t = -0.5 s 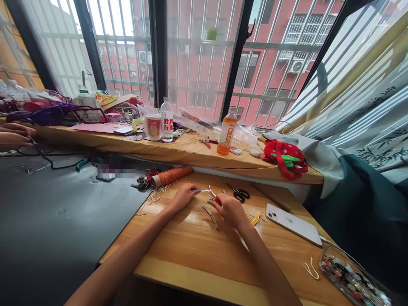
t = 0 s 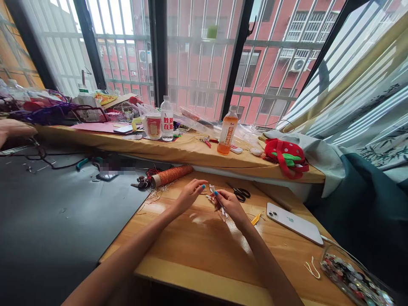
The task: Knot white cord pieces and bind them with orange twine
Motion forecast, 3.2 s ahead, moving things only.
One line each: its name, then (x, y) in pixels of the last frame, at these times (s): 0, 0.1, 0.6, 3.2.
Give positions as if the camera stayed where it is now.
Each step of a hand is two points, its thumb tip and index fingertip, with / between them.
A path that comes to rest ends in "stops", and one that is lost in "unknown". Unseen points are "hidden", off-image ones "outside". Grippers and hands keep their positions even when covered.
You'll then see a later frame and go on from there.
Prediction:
orange twine spool: (172, 175) (172, 175) (174, 173) outside
left hand: (204, 186)/(208, 184) (207, 189)/(210, 189) (181, 179)/(179, 173) (6, 175)/(35, 184)
right hand: (215, 191)/(212, 196) (213, 193)/(210, 200) (201, 210)/(198, 210) outside

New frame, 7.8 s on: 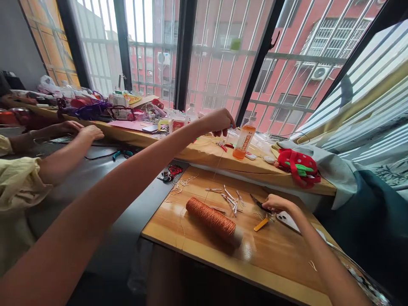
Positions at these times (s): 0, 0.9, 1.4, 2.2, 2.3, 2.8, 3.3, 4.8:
orange twine spool: (214, 221) (214, 221) (214, 221) (214, 221) (214, 221) (214, 221) (219, 217) (214, 212)
black scissors: (261, 206) (239, 217) (224, 203) (212, 254) (213, 265) (240, 261) (242, 227) (237, 221)
left hand: (230, 129)/(234, 130) (235, 122)/(240, 123) (231, 121)/(238, 121) (224, 147)/(230, 147) (225, 142)/(230, 140) (211, 174)/(213, 174) unknown
right hand: (262, 207)/(264, 208) (233, 222)/(232, 215) (219, 208)/(225, 209) (215, 257)/(212, 245) (215, 266)/(213, 255) (237, 268)/(232, 250) (238, 229)/(239, 216) (231, 224)/(225, 211)

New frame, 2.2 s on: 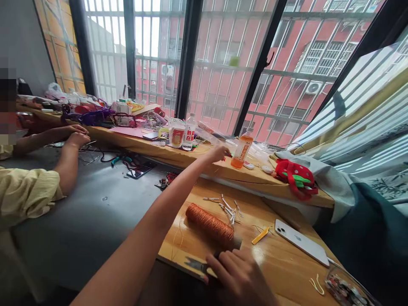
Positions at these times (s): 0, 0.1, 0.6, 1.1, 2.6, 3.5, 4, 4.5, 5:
orange twine spool: (212, 225) (212, 225) (212, 225) (215, 229) (210, 223) (215, 208) (212, 211) stops
black scissors: (206, 269) (208, 281) (238, 278) (240, 241) (235, 235) (229, 217) (229, 220) (226, 218) (233, 224)
left hand: (223, 157)/(228, 156) (223, 152)/(228, 150) (209, 183)/(211, 183) unknown
right hand: (211, 272)/(207, 259) (210, 282)/(209, 270) (233, 286)/(228, 265) (235, 242)/(237, 228) (228, 237)/(222, 223) (226, 222)/(224, 208) (228, 221)/(227, 205) (227, 219)/(228, 218) (228, 228)/(231, 216)

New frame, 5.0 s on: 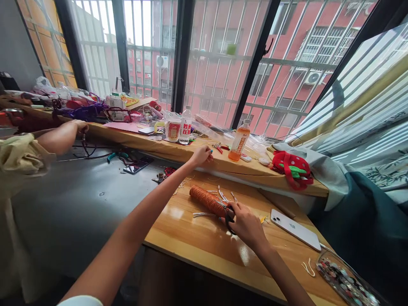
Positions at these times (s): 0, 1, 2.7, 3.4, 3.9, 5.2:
orange twine spool: (210, 202) (209, 228) (218, 244) (214, 245) stops
black scissors: (229, 213) (233, 246) (258, 263) (254, 262) (253, 264) (254, 265)
right hand: (225, 218)/(228, 207) (243, 252)/(230, 234) (250, 263)/(248, 253) (245, 263)/(240, 247) (244, 264)/(240, 246) (245, 273)/(244, 257)

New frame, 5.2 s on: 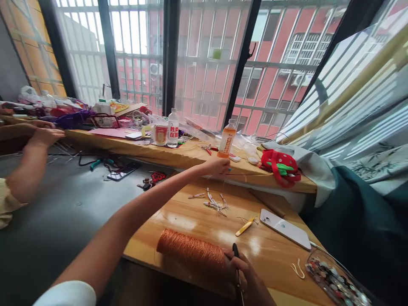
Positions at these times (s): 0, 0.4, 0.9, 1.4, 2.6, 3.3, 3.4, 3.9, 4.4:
orange twine spool: (195, 252) (197, 258) (191, 254) (202, 252) (189, 235) (199, 220) (201, 220) (204, 213) (205, 211)
black scissors: (238, 270) (235, 265) (236, 270) (237, 268) (226, 253) (226, 250) (229, 252) (214, 235) (209, 233)
left hand: (226, 168)/(226, 171) (239, 184)/(239, 188) (229, 183)/(232, 184) (183, 252)/(192, 250) (200, 187)/(201, 191) (201, 130)/(207, 137) (200, 125)/(207, 131) (195, 113)/(201, 119) (187, 88)/(194, 98)
right hand: (229, 280)/(227, 262) (226, 285)/(225, 263) (229, 282)/(223, 262) (226, 273)/(225, 251) (214, 250)/(215, 229) (220, 252)/(216, 229) (221, 255)/(218, 228) (213, 241)/(215, 223) (215, 232)/(212, 233)

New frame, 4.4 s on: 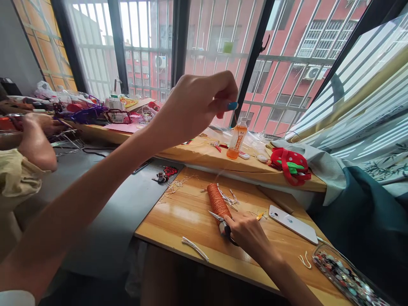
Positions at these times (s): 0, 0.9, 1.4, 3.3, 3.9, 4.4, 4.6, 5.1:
orange twine spool: (219, 206) (221, 212) (213, 219) (208, 215) (210, 219) (208, 217) (206, 217) (217, 219)
black scissors: (224, 225) (245, 203) (252, 195) (255, 192) (238, 239) (239, 230) (232, 229) (236, 224)
bunch of knotted white cord pieces: (228, 198) (228, 198) (228, 198) (202, 180) (197, 180) stops
left hand: (226, 99)/(229, 107) (235, 189)/(232, 186) (215, 202)/(207, 206) (201, 177)/(203, 177) (203, 238)/(218, 224) (208, 236)/(210, 240) (215, 230)/(216, 233) (224, 199)/(225, 203)

